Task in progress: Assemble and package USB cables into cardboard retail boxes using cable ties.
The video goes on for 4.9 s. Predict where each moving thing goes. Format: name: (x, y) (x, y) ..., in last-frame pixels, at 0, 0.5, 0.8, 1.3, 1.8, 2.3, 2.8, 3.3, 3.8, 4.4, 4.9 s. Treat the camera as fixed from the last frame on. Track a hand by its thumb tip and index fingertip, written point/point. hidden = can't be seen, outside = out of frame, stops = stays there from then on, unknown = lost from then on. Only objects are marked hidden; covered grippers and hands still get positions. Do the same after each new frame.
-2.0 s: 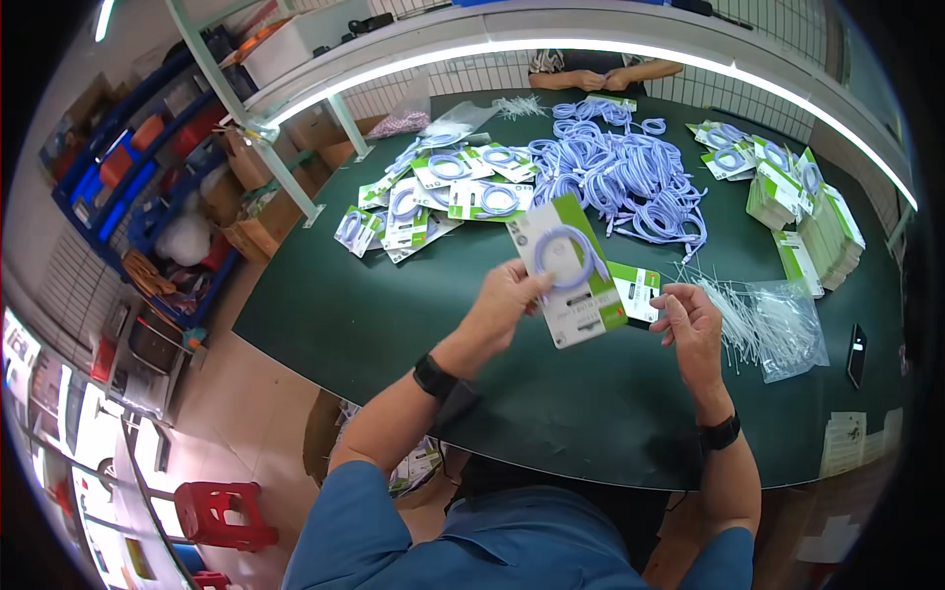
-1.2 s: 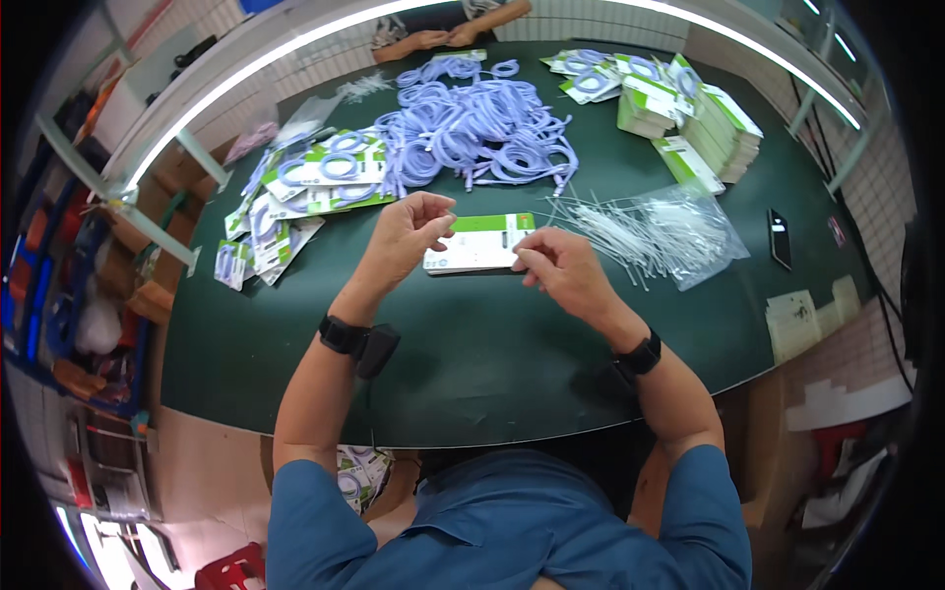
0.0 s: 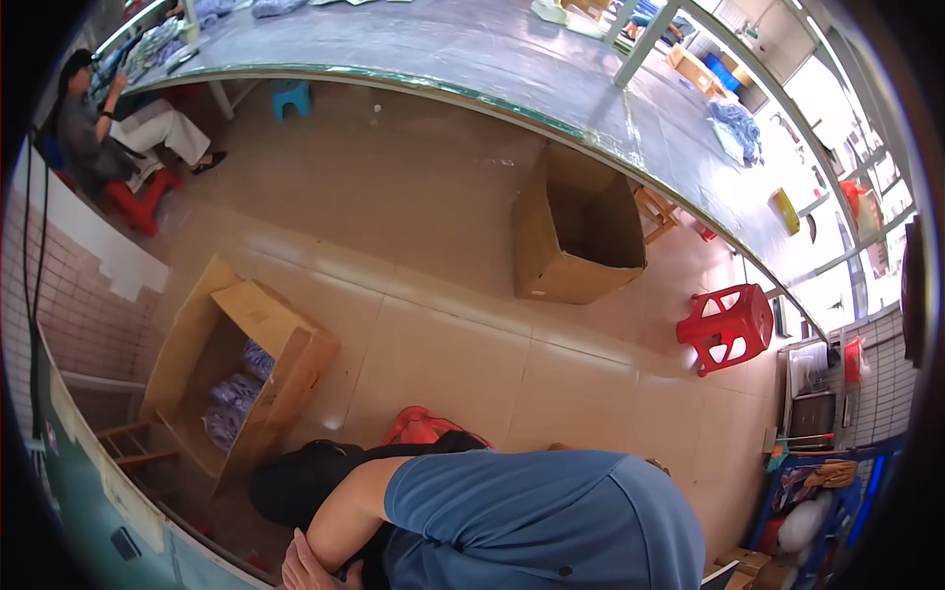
left hand: (348, 559)/(294, 531) (333, 561)/(286, 535) (324, 558)/(299, 530) (341, 582)/(300, 538) (333, 586)/(297, 533) (350, 582)/(311, 538) (341, 574)/(310, 547) (342, 577)/(311, 542) (331, 575)/(304, 553) (181, 588)/(148, 578) unknown
right hand: outside/(278, 568) (347, 574)/(303, 545) (349, 578)/(307, 542) (355, 589)/(307, 539) (329, 583)/(297, 530) (340, 573)/(299, 529) (344, 566)/(310, 535) (287, 565)/(280, 534) outside/(222, 558) outside outside

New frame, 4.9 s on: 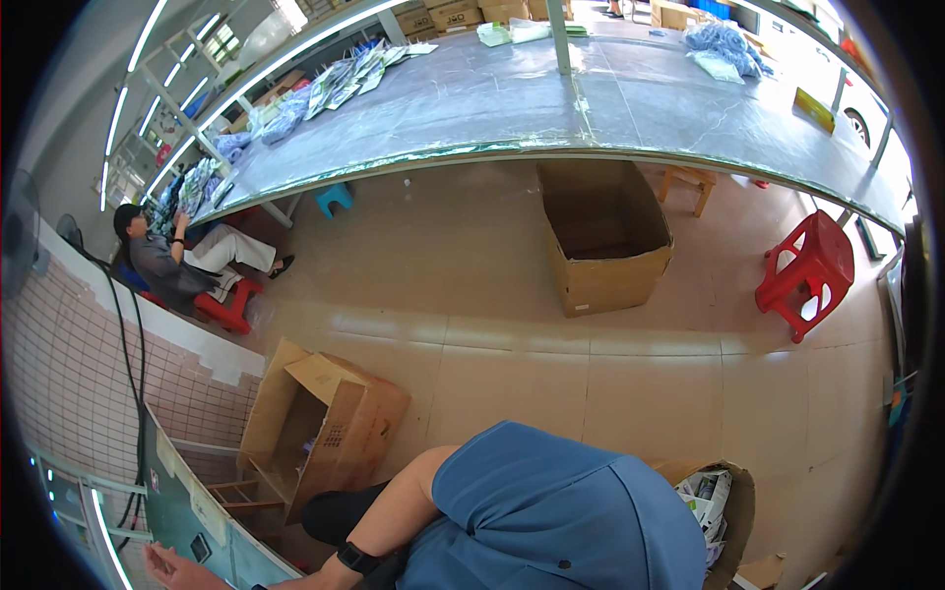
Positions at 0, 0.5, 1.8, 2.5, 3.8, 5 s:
left hand: (155, 542)/(146, 548) (175, 544)/(164, 534) (168, 530)/(159, 523) (162, 572)/(155, 570) unknown
right hand: outside outside outside/(256, 585) outside outside outside

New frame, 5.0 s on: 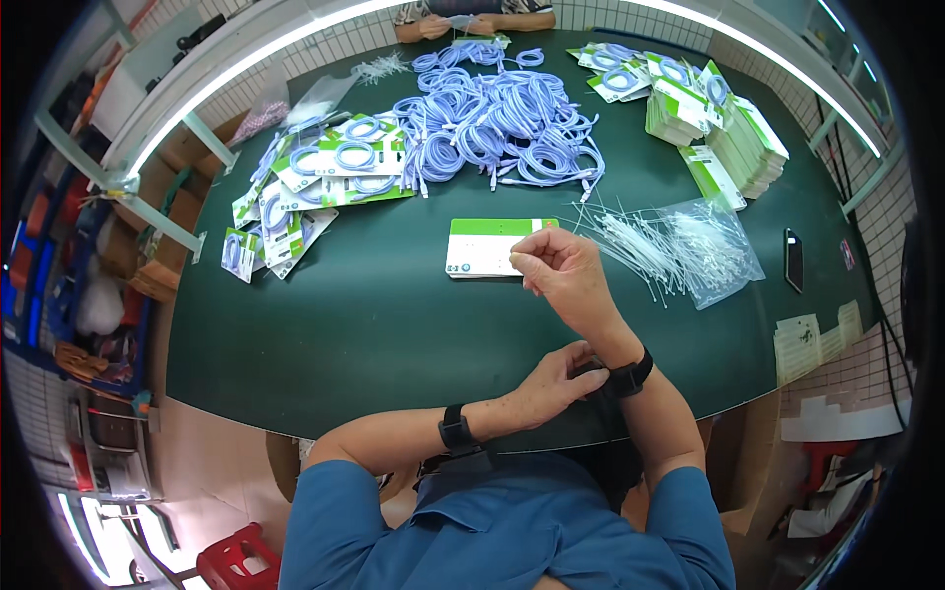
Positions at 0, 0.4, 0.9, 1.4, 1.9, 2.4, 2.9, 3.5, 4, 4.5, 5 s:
coiled lavender USB cable: hidden hidden hidden (468, 126) (481, 119) (513, 98) (558, 227) (557, 229) (579, 208) (530, 246) (515, 261)
left hand: (606, 374)/(612, 354) (570, 347)/(578, 326) (437, 171)/(445, 166) (457, 119)/(456, 126) (462, 85)/(475, 87) (490, 88)/(502, 89) (524, 206)/(544, 206) (528, 219)/(547, 200) (538, 206)/(551, 190) (479, 214)/(506, 213) (469, 216)/(491, 220)
right hand: (517, 259)/(522, 257) (555, 251)/(559, 249) (580, 240)/(581, 241) (574, 241)/(575, 241) (566, 246)/(568, 246) (564, 246)/(560, 242) (576, 233)/(555, 225) (574, 249)/(550, 222) (603, 221)/(577, 205) (570, 235)/(541, 225) (551, 246)/(522, 253)

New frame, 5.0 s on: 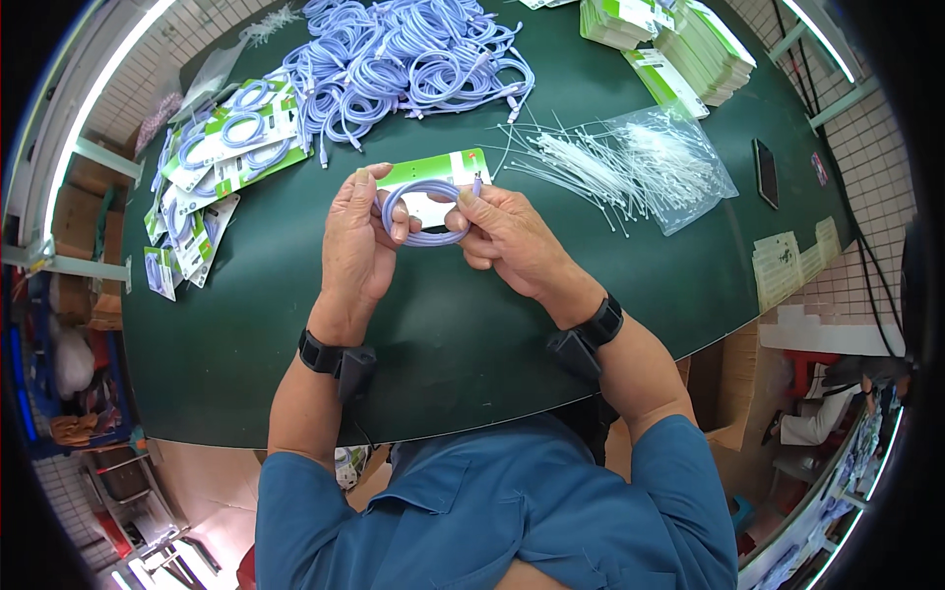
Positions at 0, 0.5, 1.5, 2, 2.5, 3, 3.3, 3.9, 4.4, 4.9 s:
coiled lavender USB cable: (427, 212) (432, 216) (448, 212) (465, 196) (468, 204) (476, 225) (483, 230) (499, 210) (517, 176) (526, 167)
left hand: (361, 171)/(390, 169) (428, 195)/(425, 166) (436, 224)/(409, 162) (504, 266)/(509, 188) (479, 254)/(486, 239) (476, 280)/(510, 266) (467, 283)/(507, 268) (479, 267)/(509, 250) (423, 235)/(421, 163) (417, 209)/(418, 161)
right hand: (466, 186)/(434, 200) (459, 197)/(445, 222) (464, 218)/(475, 228) (493, 190)/(486, 176) (501, 241)/(491, 173) (498, 259)/(494, 241) (498, 281)/(494, 248) (520, 259)/(520, 242) (520, 218)/(522, 201) (524, 212)/(527, 192)

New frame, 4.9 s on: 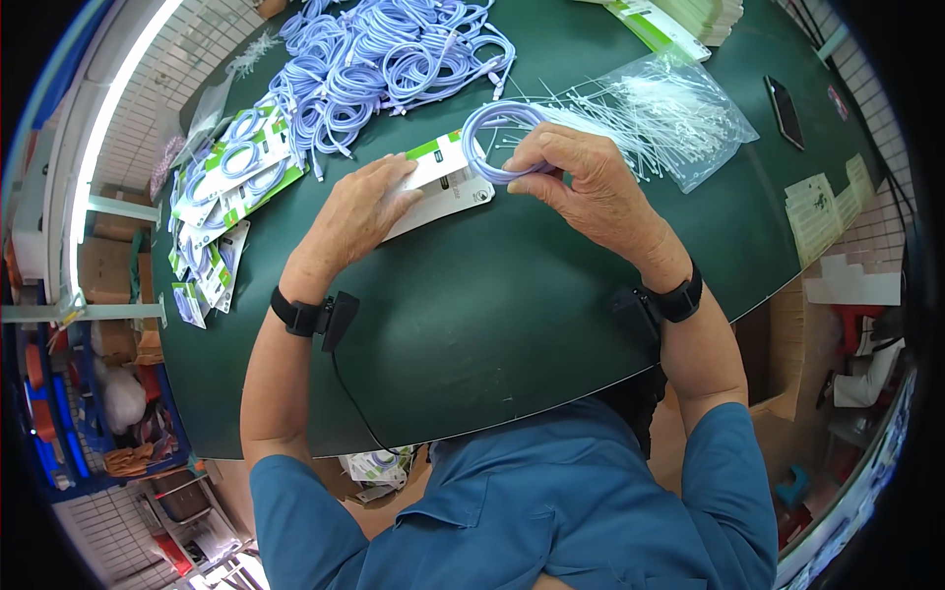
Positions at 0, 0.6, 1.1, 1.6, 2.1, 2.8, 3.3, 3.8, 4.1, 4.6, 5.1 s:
coiled lavender USB cable: (506, 142) (458, 187) (464, 181) (436, 234) (418, 190) (415, 176) (465, 201) (460, 204) (462, 203) (459, 199) (408, 187)
green-white cardboard retail card: (428, 162) (470, 257) (431, 258) (421, 267) (390, 216) (384, 196) (455, 218) (442, 228) (444, 219) (440, 206) (408, 194)
left hand: (414, 204)/(407, 156) (451, 273)/(453, 260) (450, 307)/(446, 278) (434, 284)/(449, 266) (393, 248)/(405, 215) (375, 188)/(387, 182) (422, 203)/(432, 205) (433, 204)/(444, 211) (443, 207)/(444, 209) (446, 211)/(437, 198) (391, 197)/(381, 182)
right hand: (514, 190)/(513, 168) (480, 226)/(470, 208) (473, 227)/(473, 211) (466, 276)/(455, 267) (436, 249)/(437, 238) (408, 249)/(412, 231) (471, 249)/(463, 231) (480, 251)/(466, 233) (481, 247)/(467, 233) (476, 251)/(463, 233) (568, 156)/(574, 146)

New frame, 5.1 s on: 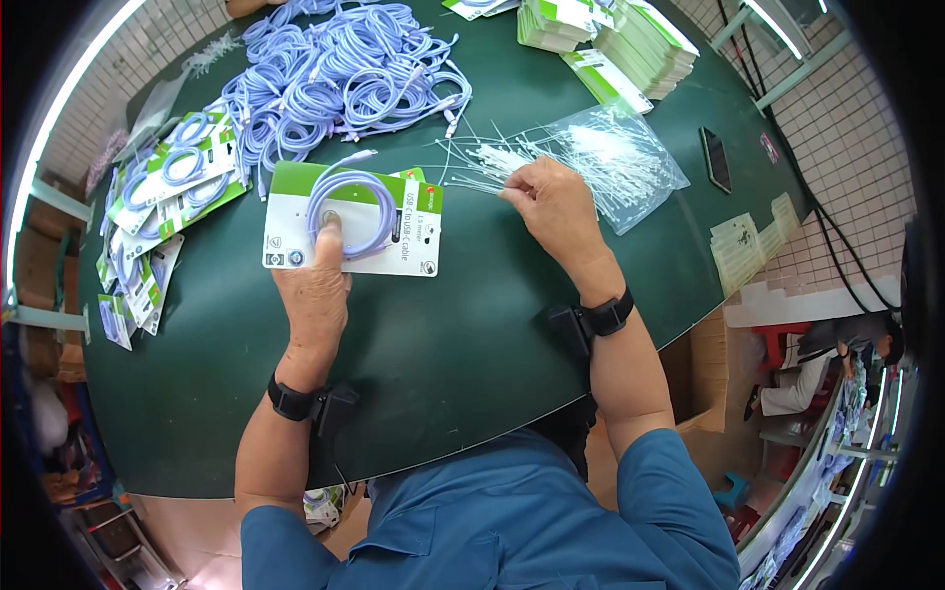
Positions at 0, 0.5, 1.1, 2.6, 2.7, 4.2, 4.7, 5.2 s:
coiled lavender USB cable: (351, 214) (339, 211) (339, 216) (431, 331) (432, 332) (559, 397) (556, 391) (496, 366)
green-white cardboard retail card: (353, 220) (350, 218) (354, 220) (406, 321) (406, 322) (476, 420) (469, 423) (442, 360)
white cable tie: hidden hidden hidden (483, 183) (482, 183) (498, 316) (473, 353) (453, 286)
left hand: (334, 221)/(324, 206) (326, 216)/(313, 204) (331, 222)/(313, 200) (413, 339)/(411, 305) (411, 338)/(411, 304) (445, 405)/(466, 384) (441, 401)/(464, 380) (437, 354)/(437, 325)
right hand: (505, 195)/(512, 186) (507, 192)/(515, 188) (504, 191)/(505, 191) (490, 185)/(477, 197) (490, 185)/(477, 198) (457, 352)/(456, 338) (454, 368)/(453, 358) (469, 238)/(459, 184)

